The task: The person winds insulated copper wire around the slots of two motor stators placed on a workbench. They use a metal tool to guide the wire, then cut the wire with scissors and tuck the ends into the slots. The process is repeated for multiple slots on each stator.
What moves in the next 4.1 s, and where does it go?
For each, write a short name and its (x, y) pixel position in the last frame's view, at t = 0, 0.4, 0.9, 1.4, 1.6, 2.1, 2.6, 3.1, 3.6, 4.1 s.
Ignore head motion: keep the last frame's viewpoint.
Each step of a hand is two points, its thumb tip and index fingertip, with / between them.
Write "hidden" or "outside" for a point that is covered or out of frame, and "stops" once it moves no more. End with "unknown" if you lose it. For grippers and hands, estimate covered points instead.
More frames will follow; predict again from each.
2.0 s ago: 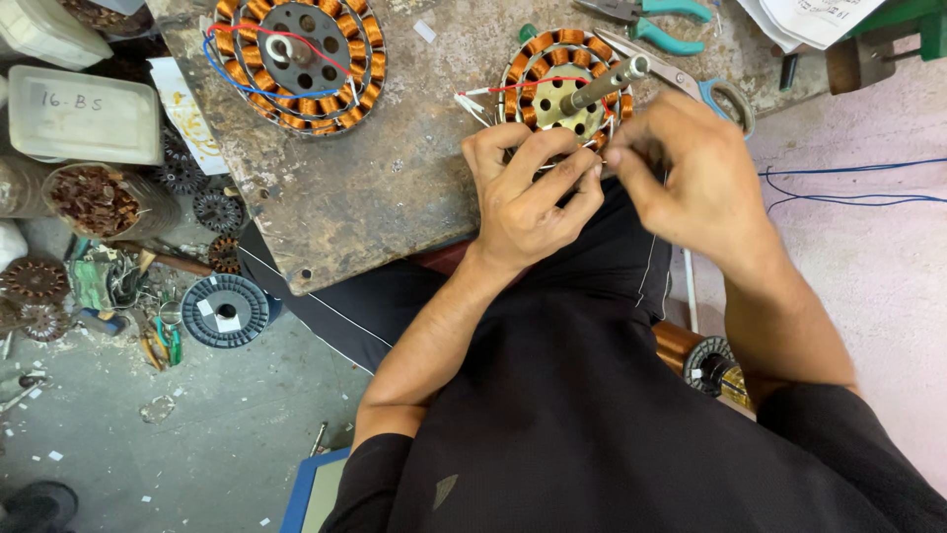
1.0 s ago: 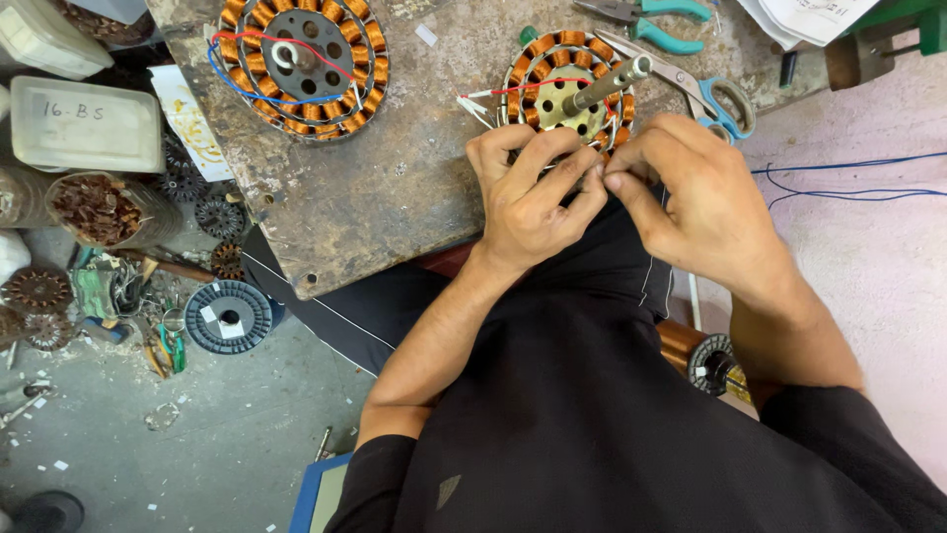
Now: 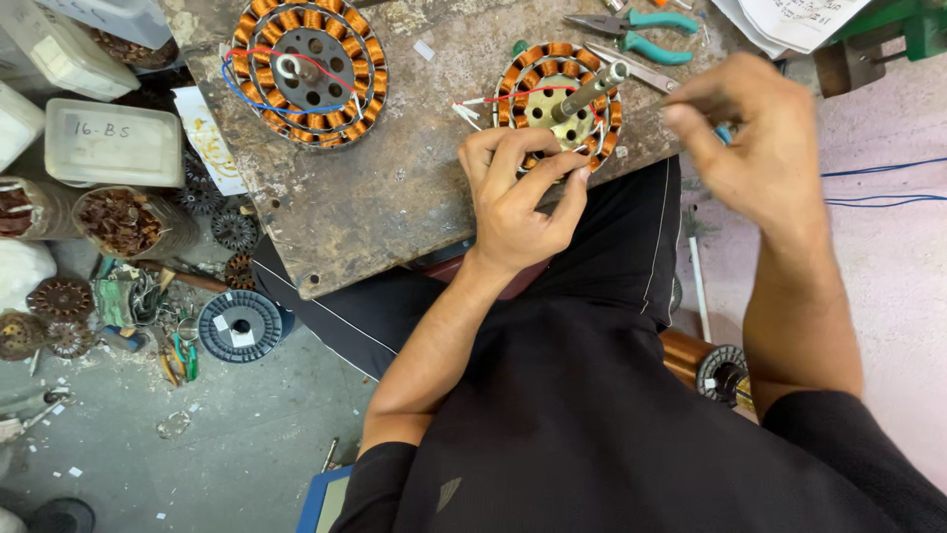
copper-wound stator with brass hub: (558, 110) (570, 107) (577, 110) (576, 111) (576, 108) (581, 104) (585, 103) (586, 98) (579, 98) (579, 95)
blue-handled scissors: (666, 84) (686, 86) (673, 271) (647, 266) (650, 265) (689, 232) (700, 75) (727, 88) stops
left hand: (580, 173)/(580, 161) (586, 171)/(585, 162) (586, 164)/(584, 159) (582, 164)/(584, 157) (582, 165)/(584, 158) (586, 160)/(585, 154) (586, 165)/(587, 154) (588, 168)/(590, 150) (582, 164)/(585, 143) (585, 161)/(585, 142)
right hand: (667, 123)/(675, 113) (707, 137)/(718, 102) (760, 307)/(671, 309) (720, 284)/(662, 325) (724, 288)/(668, 331) (746, 261)/(686, 282) (709, 114)/(705, 98) (629, 168)/(613, 154) (608, 159)/(610, 146) (596, 157)/(602, 142)

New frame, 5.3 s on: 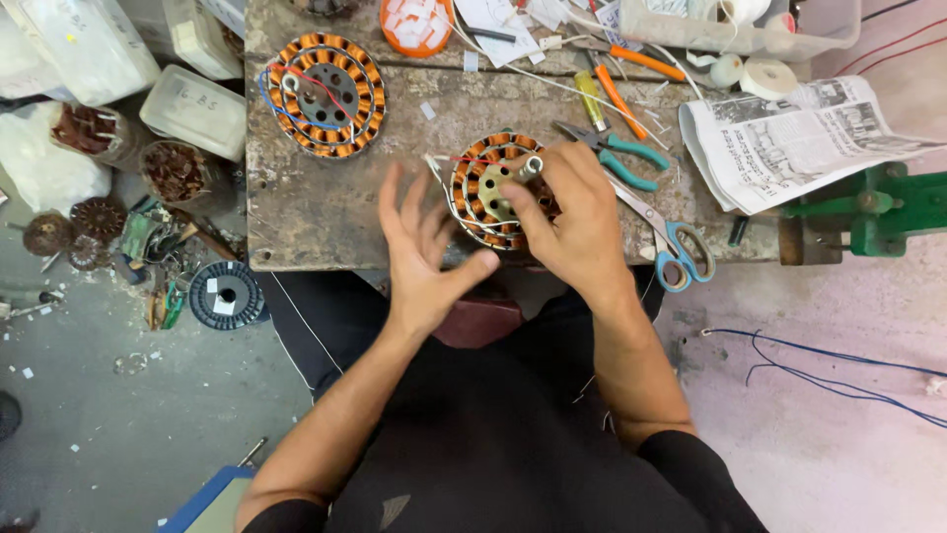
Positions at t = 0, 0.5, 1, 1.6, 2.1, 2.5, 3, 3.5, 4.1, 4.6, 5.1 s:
copper-wound stator with brass hub: (506, 191) (570, 144) (585, 137) (497, 162) (506, 173) stops
copper-wound stator with dark grey hub: (326, 95) (326, 95) (333, 94) (359, 138) (369, 149) (348, 150) (325, 147) (326, 151) (357, 169) (379, 193) (379, 193)
left hand: (486, 253)/(396, 163) (555, 196)/(484, 111) (329, 126)/(270, 79) (346, 149)/(327, 129) (259, 151)/(266, 106) (268, 142)/(248, 82) (241, 163)/(230, 128) (250, 193)/(224, 161) (379, 201)/(371, 201) (443, 237)/(434, 235) (522, 361)/(519, 350)
right hand: (508, 189)/(524, 162) (578, 131)/(587, 128) (589, 121)/(595, 121) (491, 162)/(493, 153) (421, 190)/(430, 153) (347, 163)/(321, 131) (345, 159)/(309, 111) (576, 232)/(607, 220) (675, 302)/(694, 303) (548, 235)/(552, 221) (671, 287)/(682, 288)

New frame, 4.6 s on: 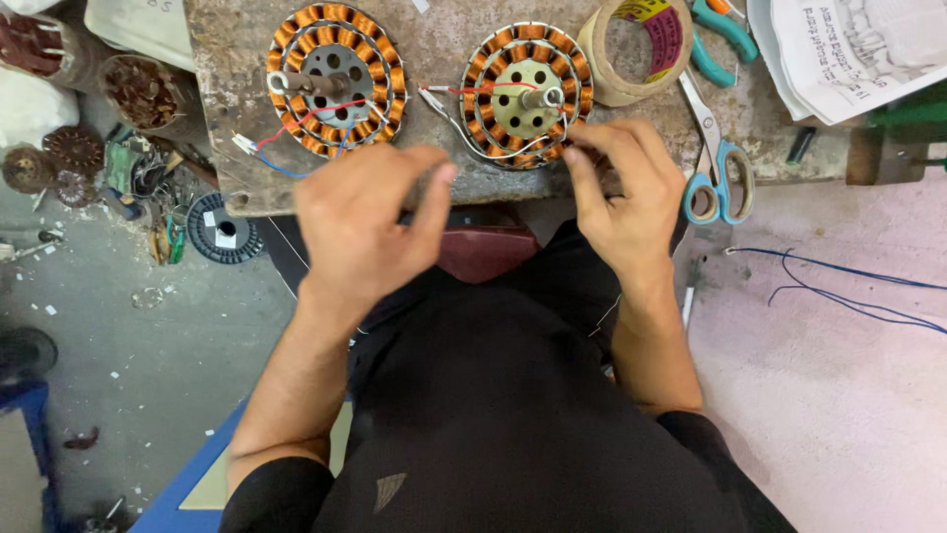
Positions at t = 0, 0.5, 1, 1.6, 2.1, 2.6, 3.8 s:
red-handled probes with red wire: hidden hidden hidden hidden (617, 182) (675, 195) (652, 257)
left hand: (441, 162)/(429, 161) (538, 302)/(534, 289) (562, 202)/(556, 190) (659, 265)/(697, 233) unknown
right hand: (569, 153)/(574, 135) (711, 210)/(725, 210) (542, 162)/(552, 156) (565, 177)/(570, 178) (620, 150)/(643, 141) (687, 203)/(655, 184) (631, 294)/(620, 238)

